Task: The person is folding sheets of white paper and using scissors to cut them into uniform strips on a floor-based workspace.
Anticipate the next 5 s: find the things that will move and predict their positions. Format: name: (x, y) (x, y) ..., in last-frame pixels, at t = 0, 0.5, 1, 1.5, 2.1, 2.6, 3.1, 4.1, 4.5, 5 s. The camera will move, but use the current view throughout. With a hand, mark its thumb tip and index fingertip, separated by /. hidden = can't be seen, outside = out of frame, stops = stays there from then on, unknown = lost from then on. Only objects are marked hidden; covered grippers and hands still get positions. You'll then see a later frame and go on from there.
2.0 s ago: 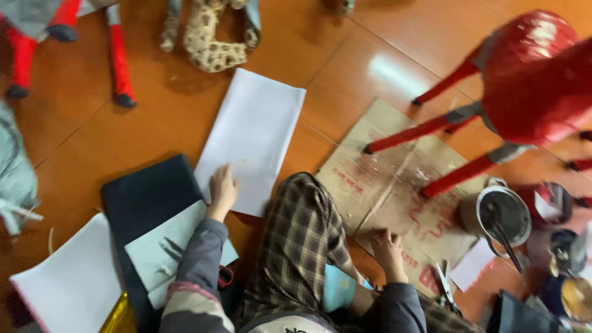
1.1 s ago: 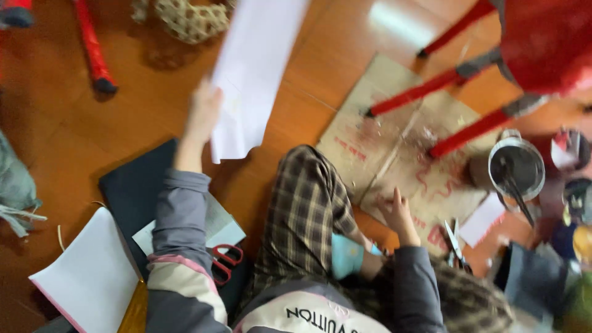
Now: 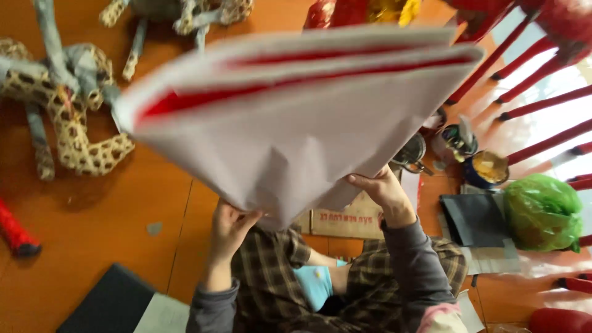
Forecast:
large folded white paper with red inner side: (296, 125) (342, 190) (333, 197) (329, 201) (333, 192) (320, 175) (318, 174) (306, 180) (299, 168) (300, 165)
red paper horse with gold foil: (352, 13) (352, 13) (352, 13) (352, 13) (339, 7) outside (340, 0) (328, 73) stops
left hand: (263, 207)/(254, 183) (304, 204)/(306, 192) (275, 167)/(285, 164) (280, 183)/(272, 167) (282, 172)/(277, 157) (284, 158)/(282, 146) (283, 155)/(281, 145) (248, 169)/(241, 153) (244, 159)/(236, 146) (281, 180)/(282, 180)
right hand: (343, 180)/(345, 166) (362, 201)/(365, 182) (355, 220)/(349, 198) (347, 163)/(346, 153) (351, 101)/(355, 95) (341, 56)/(344, 52) (348, 61)/(354, 57) (331, 214)/(327, 207) (316, 205)/(316, 201) (299, 199)/(297, 189)

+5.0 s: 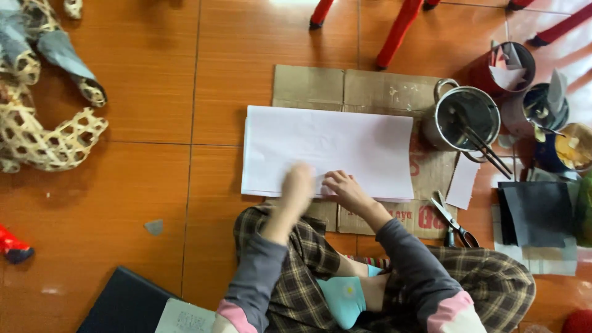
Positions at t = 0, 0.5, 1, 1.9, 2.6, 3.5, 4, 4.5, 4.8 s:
large folded white paper with red inner side: (327, 154) (327, 155) (327, 155) (331, 127) (326, 134) (329, 146) stops
left hand: (304, 178)/(305, 177) (328, 223)/(330, 207) (327, 223)/(326, 206) (339, 189)/(335, 167) (338, 181)/(336, 161) (333, 183)/(327, 179) (258, 181)/(250, 174) (248, 178)/(235, 161) (249, 180)/(238, 162)
right hand: (326, 199)/(323, 186) (325, 199)/(324, 187) (326, 190)/(323, 188) (358, 65)/(356, 68) (346, 111)/(340, 113) (334, 185)/(336, 184) (330, 189)/(327, 186) (327, 195)/(320, 192) (327, 196)/(320, 192)

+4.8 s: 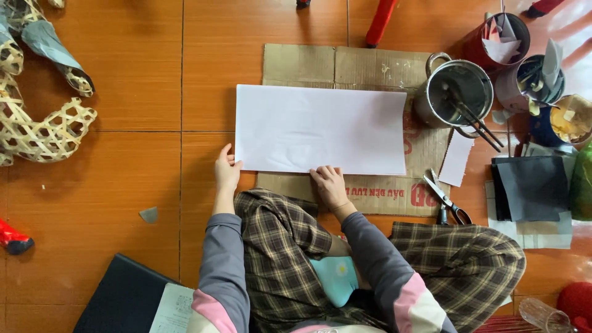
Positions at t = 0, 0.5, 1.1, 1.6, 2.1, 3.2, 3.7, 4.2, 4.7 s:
left hand: (241, 163)/(229, 145) (240, 166)/(228, 147) (306, 107)/(303, 85) (306, 109)/(301, 86) (308, 107)/(303, 85) (282, 156)/(293, 141) (253, 148)/(234, 138) (256, 157)/(248, 148) (255, 155)/(248, 150)
right hand: (318, 176)/(311, 172) (318, 177)/(312, 174) (315, 174)/(313, 168) (308, 106)/(312, 87) (378, 97)/(392, 83) (358, 139)/(369, 121) (358, 140)/(370, 122) (285, 163)/(283, 143) (368, 167)/(382, 152)

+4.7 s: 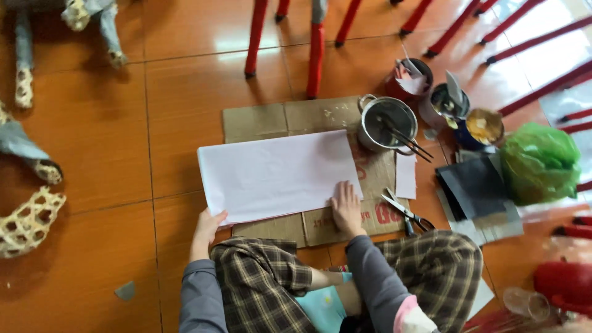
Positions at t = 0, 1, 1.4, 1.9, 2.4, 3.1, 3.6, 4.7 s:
large folded white paper with red inner side: (279, 177) (292, 163) (295, 163) (297, 162) (295, 162) (291, 163) stops
black-handled scissors: (408, 213) (401, 208) (392, 203) (311, 191) (299, 196) (280, 251) (267, 230) (258, 219)
left hand: (227, 211)/(220, 207) (245, 203)/(232, 198) (247, 203)/(234, 197) (252, 202)/(240, 196) (251, 201)/(242, 199) (250, 203)/(244, 203) (250, 201)/(243, 202) (239, 195)/(232, 199)
right hand: (331, 200)/(341, 184) (405, 212)/(407, 214) (397, 205)/(400, 209) (309, 195)/(313, 184) (309, 216)/(306, 198) (286, 254)/(286, 255) (267, 230)/(271, 240) (254, 228)/(259, 231)

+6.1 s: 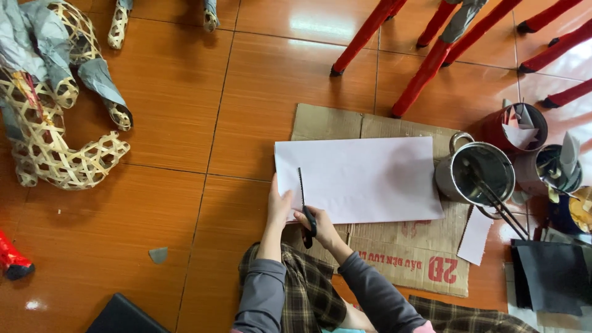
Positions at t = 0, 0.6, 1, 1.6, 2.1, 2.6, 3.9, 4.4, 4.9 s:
large folded white paper with red inner side: (357, 180) (359, 180) (358, 181) (360, 180) (370, 183) (370, 183) (371, 183) (368, 188) (374, 197)
black-handled scissors: (304, 205) (304, 189) (300, 177) (301, 173) (322, 212) (359, 227) (351, 278) (336, 256) (337, 252)
white paper strip: hidden hidden hidden hidden (229, 203) (206, 245) (210, 252) stops
left hand: (292, 191)/(276, 174) (292, 192)/(277, 174) (292, 193)/(278, 172) (291, 193)/(277, 171) (233, 213)/(212, 201) (216, 249)/(185, 239) (322, 223)/(304, 203) (319, 226)/(301, 205) (323, 233)/(305, 210)
right hand: (291, 211)/(297, 219) (290, 195)/(298, 202) (287, 181)/(299, 166) (288, 178)/(299, 163) (314, 229)/(319, 198) (351, 238)/(362, 217) (350, 286)/(349, 262) (327, 264)/(333, 240) (328, 258)/(335, 238)

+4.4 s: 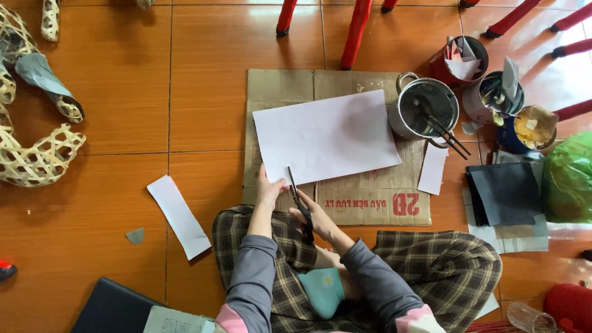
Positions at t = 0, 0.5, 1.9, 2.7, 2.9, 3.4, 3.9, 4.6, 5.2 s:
large folded white paper with red inner side: (326, 138) (331, 144) (331, 154) (331, 158) (332, 159) (335, 157) (343, 158) (343, 159) (338, 156)
black-handled scissors: (299, 202) (299, 197) (291, 180) (287, 161) (285, 159) (284, 151) (341, 178) stops
white paper strip: hidden hidden hidden hidden hidden hidden (150, 233) (191, 282) (191, 282)
left hand: (283, 180)/(264, 164) (287, 185)/(268, 167) (274, 171)/(261, 154) (275, 173)/(262, 155) (275, 171)/(262, 153) (274, 167)/(258, 153) (163, 226)/(143, 211) (295, 182)/(281, 173) (305, 185)/(294, 179)
right hand: (290, 209)/(296, 189) (290, 203)/(297, 186) (279, 187)/(289, 168) (275, 170)/(283, 152) (270, 165)/(282, 147) (269, 158)/(278, 138) (332, 187)/(346, 169) (335, 187)/(347, 170) (341, 191)/(349, 171)

